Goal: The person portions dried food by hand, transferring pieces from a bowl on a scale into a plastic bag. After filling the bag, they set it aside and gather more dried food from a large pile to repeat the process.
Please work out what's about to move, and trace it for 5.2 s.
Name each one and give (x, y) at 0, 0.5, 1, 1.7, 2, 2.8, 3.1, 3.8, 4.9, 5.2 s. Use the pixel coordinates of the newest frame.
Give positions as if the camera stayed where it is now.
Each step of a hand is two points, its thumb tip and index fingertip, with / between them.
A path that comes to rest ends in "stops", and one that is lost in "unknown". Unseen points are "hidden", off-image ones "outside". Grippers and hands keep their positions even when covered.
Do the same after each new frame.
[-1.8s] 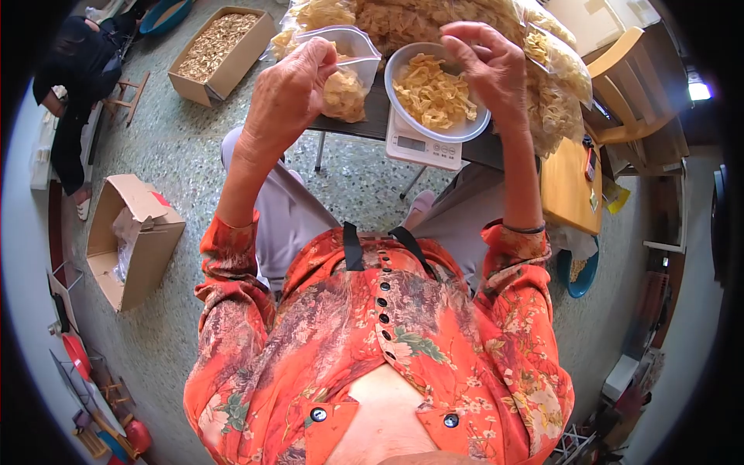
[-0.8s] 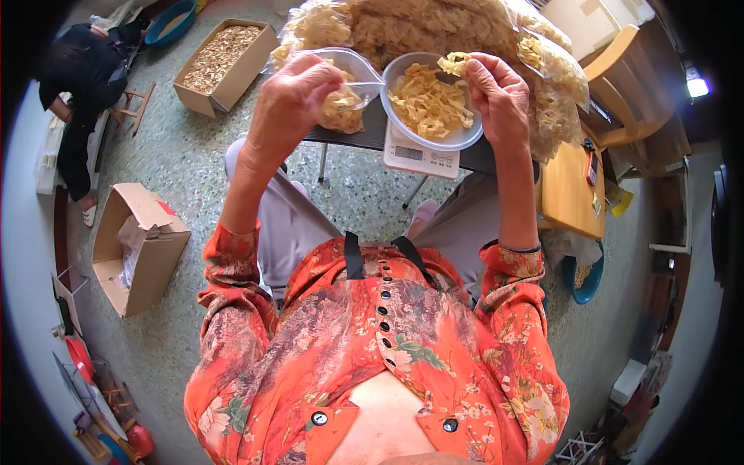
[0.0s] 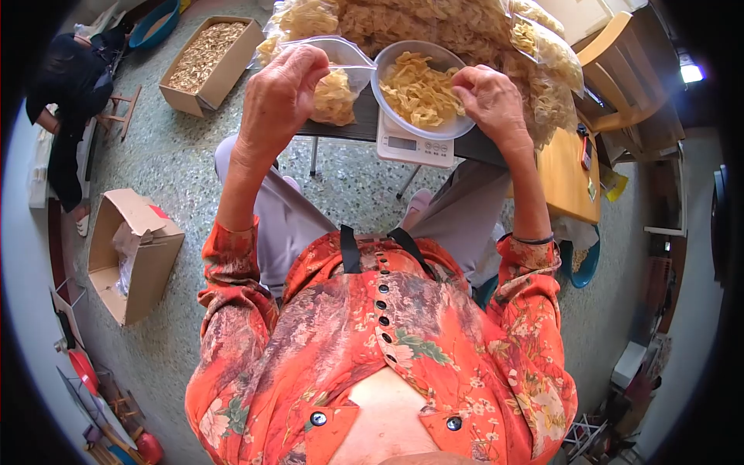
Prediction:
thin yellow dried food strip: hidden (451, 71) (468, 74) (313, 50) hidden hidden hidden hidden hidden hidden
right hand: (457, 88)/(458, 84) (453, 97)/(453, 87) (472, 69)/(469, 65) (335, 46)/(322, 39) (339, 79)/(339, 82) (450, 79)/(449, 71) (433, 98)/(433, 90) (454, 49)/(453, 51) (419, 79)/(420, 70) (404, 75)/(413, 63)

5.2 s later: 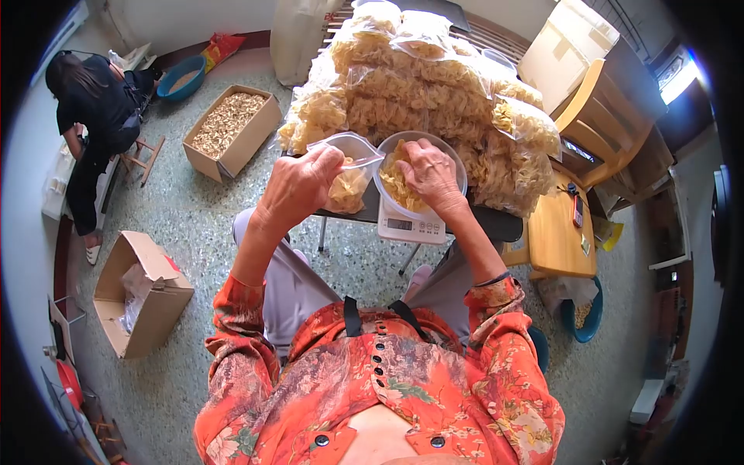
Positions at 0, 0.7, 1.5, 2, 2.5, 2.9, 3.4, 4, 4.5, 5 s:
small yellow dried food piece: hidden hidden (430, 134) (347, 156) hidden hidden hidden hidden hidden hidden
right hand: (401, 164)/(409, 153) (406, 159)/(414, 154) (431, 137)/(430, 137) (358, 145)/(360, 131) (420, 172)/(420, 167) (392, 185)/(392, 176) (420, 142)/(420, 133) (417, 160)/(416, 152) (409, 164)/(396, 159) (432, 145)/(433, 138)

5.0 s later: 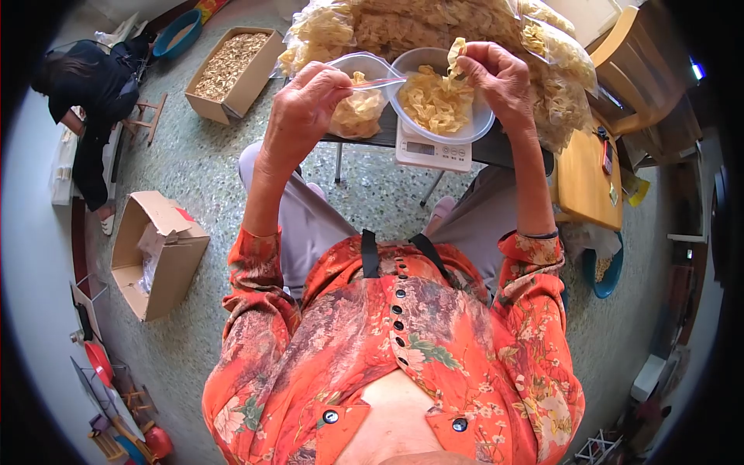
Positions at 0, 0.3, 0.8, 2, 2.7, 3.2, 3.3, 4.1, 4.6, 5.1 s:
short yellow dried food strip: (456, 56) (397, 39) (371, 77) hidden hidden hidden hidden hidden hidden hidden
left hand: (348, 92)/(347, 82) (349, 92)/(350, 83) (347, 86)/(342, 80) (343, 86)/(346, 78) (323, 88)/(323, 84) (337, 92)/(333, 81) stops
right hand: (456, 61)/(457, 53) (404, 40)/(411, 30) (390, 67)/(386, 61) (456, 85)/(458, 86) (388, 53)/(382, 47) (458, 71)/(455, 68) (455, 78)/(455, 72) (473, 65)/(474, 63) (466, 82)/(466, 74) (477, 75)/(479, 72)

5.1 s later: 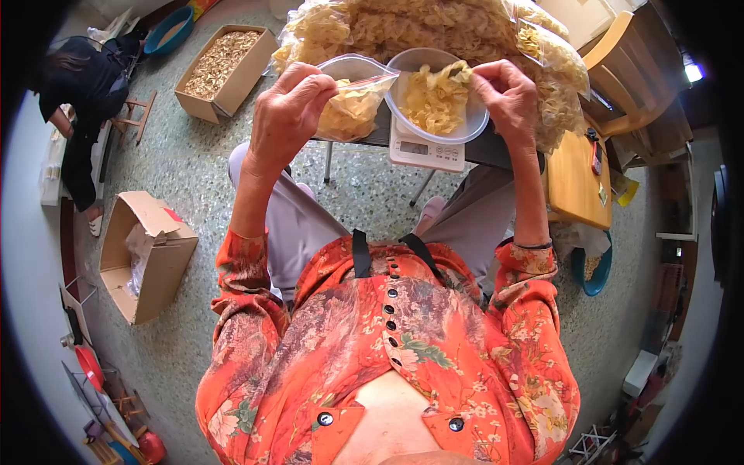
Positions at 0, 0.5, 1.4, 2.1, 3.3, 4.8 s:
clear zip bag of dried food: (351, 100) (350, 100) (344, 101) (342, 100) (335, 109) (330, 110)
long curly dried food strip: (451, 73) (458, 63) (368, 42) (348, 79) hidden hidden
left hand: (334, 90)/(332, 82) (336, 91)/(334, 83) (330, 90)/(328, 83) (329, 86)/(325, 80) (318, 93)/(316, 84) (320, 92)/(316, 66)
right hand: (473, 76)/(475, 73) (490, 66)/(493, 64) (385, 35)/(394, 31) (363, 60)/(359, 60) (364, 102)/(364, 87) (348, 94)/(354, 75)

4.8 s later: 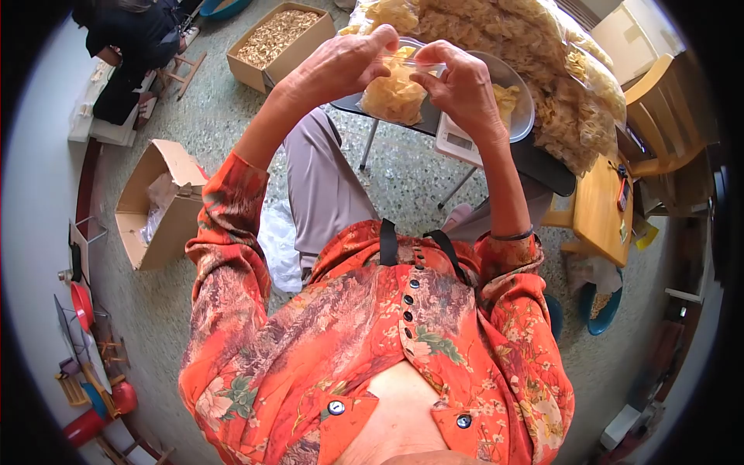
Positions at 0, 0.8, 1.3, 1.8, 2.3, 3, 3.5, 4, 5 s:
clear zip bag of dried food: (394, 86) (401, 90) (399, 93) (401, 81) (397, 84) (397, 79) (399, 80) (405, 73) (399, 74)
left hand: (387, 69)/(388, 44) (406, 82)/(406, 77) (397, 69)/(391, 61) (395, 68)/(385, 57) (391, 86)/(384, 77) (393, 64)/(387, 55) (392, 62)/(392, 57) (396, 67)/(398, 60) (392, 54)/(397, 51)
right hand: (414, 75)/(423, 60) (402, 92)/(411, 81) (413, 86)/(421, 72) (424, 57)/(423, 50) (412, 88)/(424, 75) (427, 61)/(430, 58) (415, 35)/(421, 21) (407, 36)/(413, 32) (486, 92)/(481, 86)

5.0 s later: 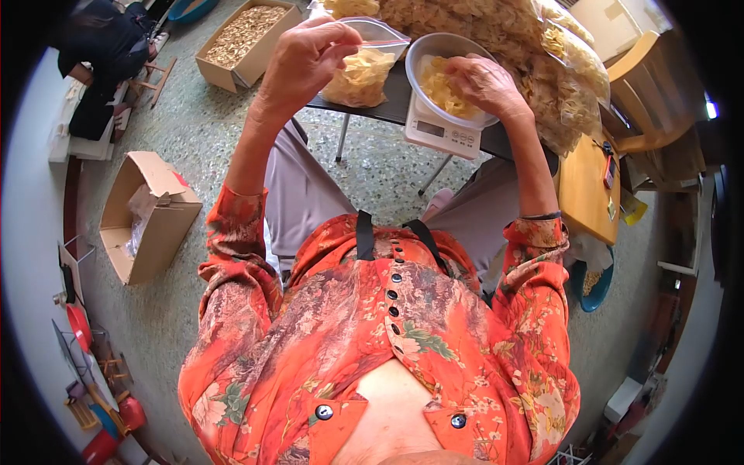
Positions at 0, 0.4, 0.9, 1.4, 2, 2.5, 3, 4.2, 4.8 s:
right hand: (458, 76)/(453, 71) (467, 74)/(474, 70) (480, 63)/(484, 65) (480, 88)/(476, 79) (464, 99)/(467, 88) (465, 98)/(466, 86) (481, 71)/(478, 72) (357, 53)/(382, 58) (457, 80)/(456, 66)

